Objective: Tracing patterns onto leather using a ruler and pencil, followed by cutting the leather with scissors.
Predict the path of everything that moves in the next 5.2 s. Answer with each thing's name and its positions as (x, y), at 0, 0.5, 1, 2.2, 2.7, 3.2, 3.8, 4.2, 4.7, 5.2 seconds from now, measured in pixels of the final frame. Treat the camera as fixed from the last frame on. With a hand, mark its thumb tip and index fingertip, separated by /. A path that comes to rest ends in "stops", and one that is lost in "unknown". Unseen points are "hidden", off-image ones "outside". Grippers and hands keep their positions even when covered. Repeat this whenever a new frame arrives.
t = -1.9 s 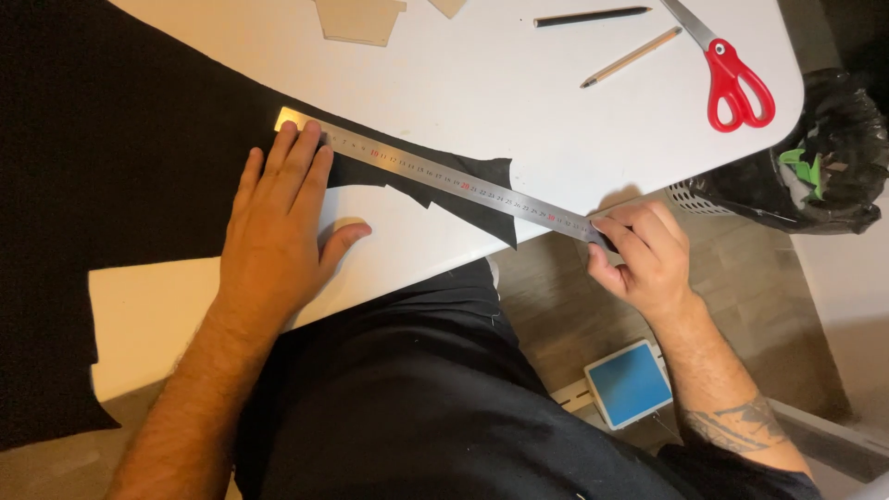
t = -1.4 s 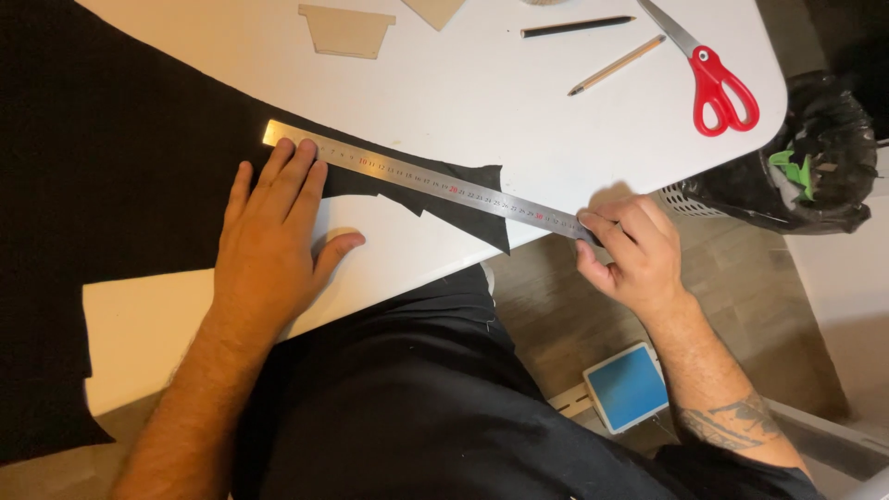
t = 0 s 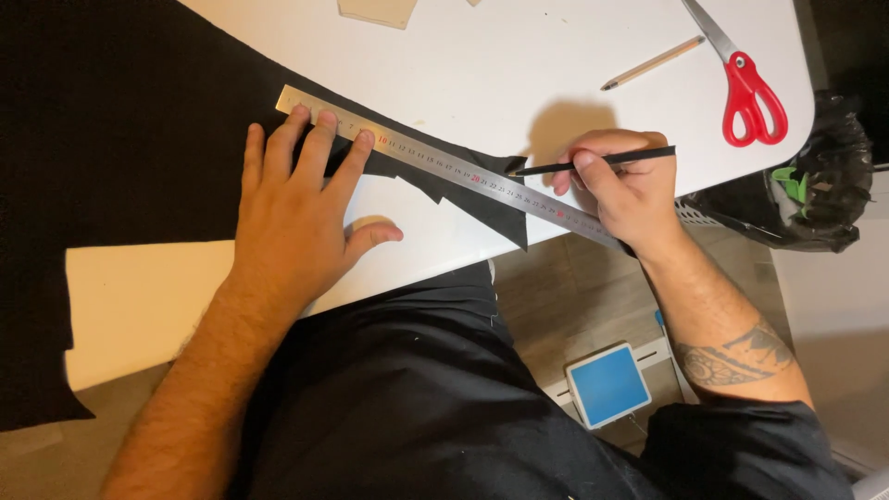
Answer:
steel ruler: (456, 169) (455, 170) (455, 170) (412, 162) (411, 163) (403, 160) stops
black pencil: (593, 161) (588, 165) (564, 169) (396, 114) (371, 110) (313, 76) (291, 58) (286, 48) (284, 52) (254, 43)
right hand: (575, 146)/(560, 180) (568, 152)/(556, 175) (535, 162)/(527, 173) (376, 108)/(368, 122) (350, 99)/(356, 121) (297, 67)/(304, 104) (276, 47)/(296, 89) (274, 32)/(286, 70) (269, 42)/(278, 68) (251, 36)/(290, 100)

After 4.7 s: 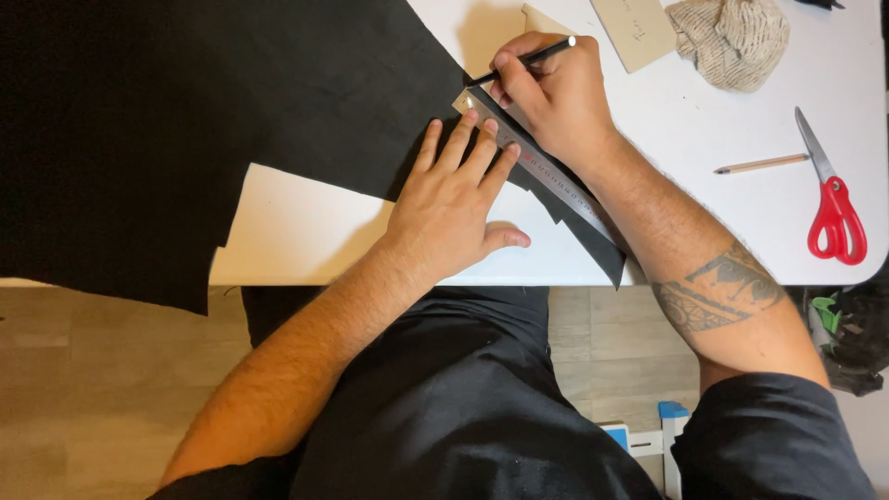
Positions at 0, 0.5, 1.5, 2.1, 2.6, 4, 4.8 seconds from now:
steel ruler: (549, 175) (553, 177) (549, 178) (548, 176) (550, 176) (576, 191) (565, 184)
black pencil: (522, 62) (510, 50) (499, 55) (497, 58) (515, 60) (688, 279) (623, 229)
left hand: (533, 244)/(514, 144) (531, 243)/(513, 145) (529, 242)/(512, 145) (531, 241)/(511, 143) (530, 242)/(512, 144) (490, 210)/(513, 145) (492, 195)/(514, 145)
right hand: (504, 52)/(495, 73) (495, 43)/(498, 100) (480, 51)/(486, 104) (477, 53)/(483, 106) (495, 53)/(490, 86) (656, 258)/(662, 261) (599, 215)/(593, 211)

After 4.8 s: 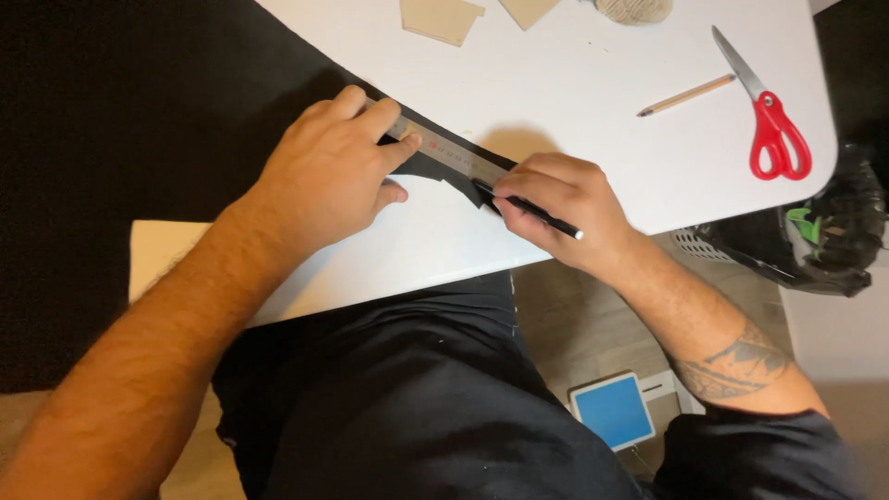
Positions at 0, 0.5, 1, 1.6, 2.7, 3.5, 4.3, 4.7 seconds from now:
steel ruler: (475, 167) (475, 170) (385, 116) (373, 122) (518, 153) (550, 48) stops
black pencil: (528, 208) (556, 231) (410, 153) (399, 162) (650, 228) (631, 158) (611, 243) (609, 239)
left hand: (404, 195)/(414, 137) (370, 145)/(398, 143) (361, 91)/(376, 119) (352, 103)/(380, 118) (450, 174)/(463, 104) (518, 285)/(526, 246) (520, 264)/(535, 246) (518, 265)/(533, 247)
right hand: (499, 199)/(494, 195) (524, 222)/(522, 216) (381, 151)/(377, 141) (369, 151)/(364, 144) (628, 219)/(623, 212) (606, 145)/(587, 141) (564, 228)/(574, 227) (564, 225)/(575, 223)

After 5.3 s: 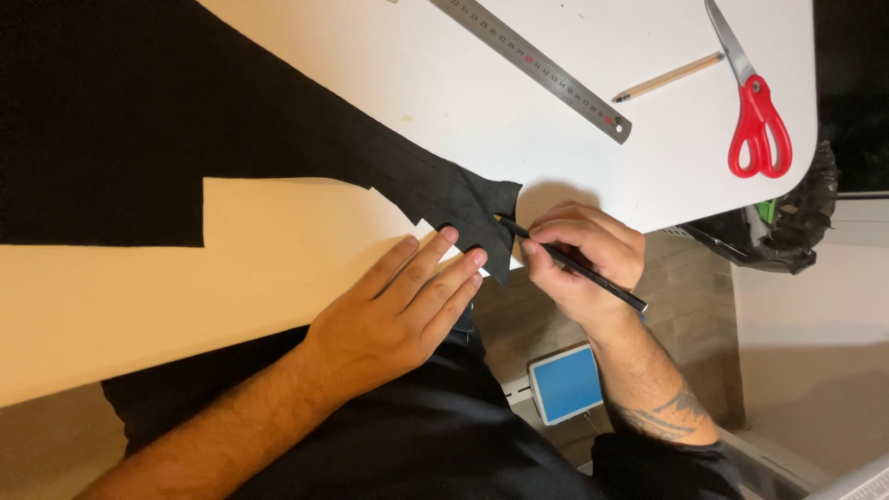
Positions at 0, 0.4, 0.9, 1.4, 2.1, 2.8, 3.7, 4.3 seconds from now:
black pencil: (569, 261) (567, 265) (571, 256) (571, 253) (569, 264) (563, 267) (581, 24) (581, 24)
large black leather sheet: (132, 114) (132, 114) (132, 114) (132, 114) (132, 114) (132, 114) (132, 114) outside
left hand: (458, 301)/(478, 275) (458, 299)/(477, 275) (458, 298)/(477, 274) (459, 299)/(479, 274) (456, 301)/(478, 273) (456, 301)/(478, 273) (444, 299)/(475, 276) (216, 125)/outside
right hand: (523, 233)/(533, 238) (516, 240)/(529, 243) (523, 229)/(532, 232) (529, 223)/(538, 228) (519, 240)/(528, 245) (511, 251)/(522, 249) (664, 17)/outside (759, 157)/(776, 125)

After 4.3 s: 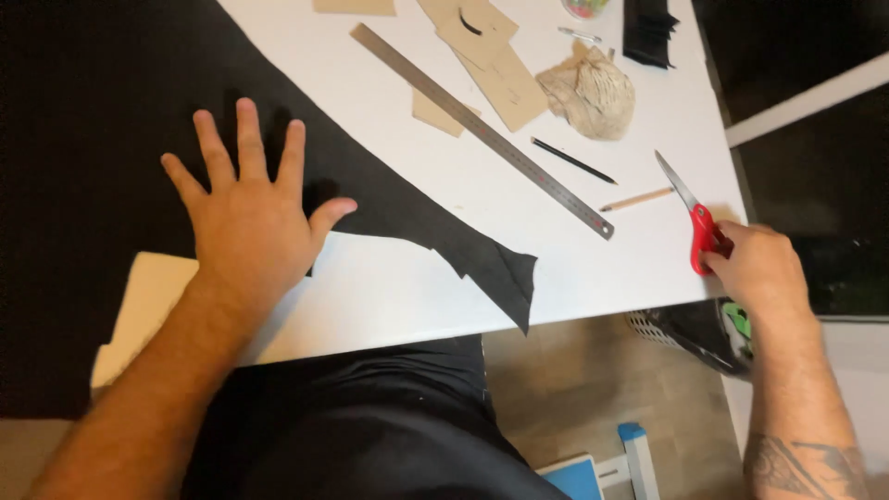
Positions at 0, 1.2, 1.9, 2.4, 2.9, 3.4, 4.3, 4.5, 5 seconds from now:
red-handled scissors: (700, 217) (493, 374) (493, 384) (516, 392) (467, 378) (468, 337) (459, 343) (457, 346) (450, 338)
large black leather sheet: (139, 153) outside (92, 85) (29, 118) outside (42, 206) (109, 224) (111, 231) (130, 233)
left hand: (351, 198)/(294, 122) (285, 201)/(297, 157) (436, 211)/(439, 173) (429, 208)/(402, 221) (394, 288)/(419, 236) (434, 279)/(420, 282) (422, 278)/(415, 294) (422, 273)/(407, 304) (419, 279)/(400, 309)
right hand: (708, 260)/(717, 239) (494, 429)/(481, 388) (475, 437)/(470, 384) (521, 474)/(487, 392) (439, 413)/(452, 405) (445, 373)/(454, 364) (442, 367)/(441, 358) (439, 373)/(434, 357) (437, 367)/(428, 345)

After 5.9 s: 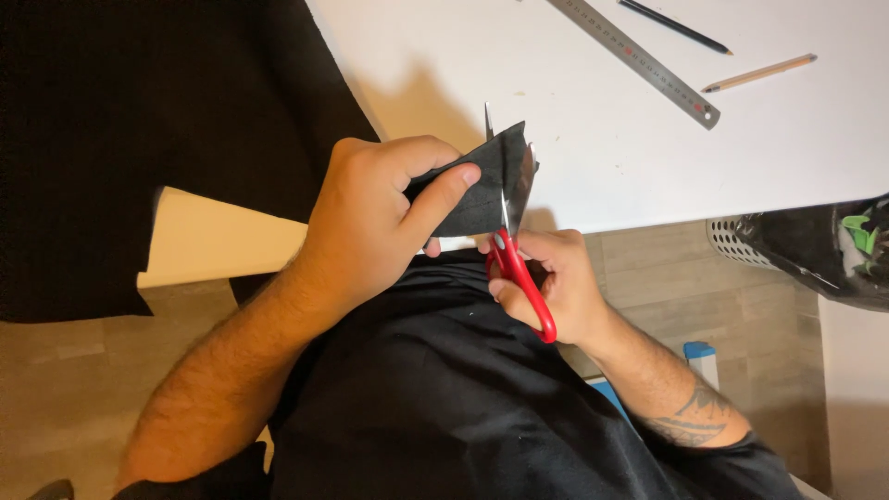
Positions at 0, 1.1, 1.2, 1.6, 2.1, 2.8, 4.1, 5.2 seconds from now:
red-handled scissors: (506, 239) (508, 235) (508, 234) (506, 194) (514, 190) (588, 164) (543, 187) (495, 272)
large black leather sheet: (153, 111) (157, 117) (147, 110) (55, 71) (21, 74) (19, 79) (60, 56) (150, 72)
left hand: (472, 167)/(455, 205) (474, 177)/(453, 213) (470, 178)/(456, 208) (463, 164)/(471, 180) (474, 154)/(480, 166) (495, 223)/(499, 201) (420, 277)/(388, 198) (445, 229)/(382, 128)
right hand: (494, 279)/(481, 256) (493, 267)/(487, 260) (494, 268)/(486, 260) (482, 241)/(494, 252) (484, 245)/(486, 244) (511, 242)/(522, 167) (494, 240)/(500, 197) (487, 318)/(481, 298)

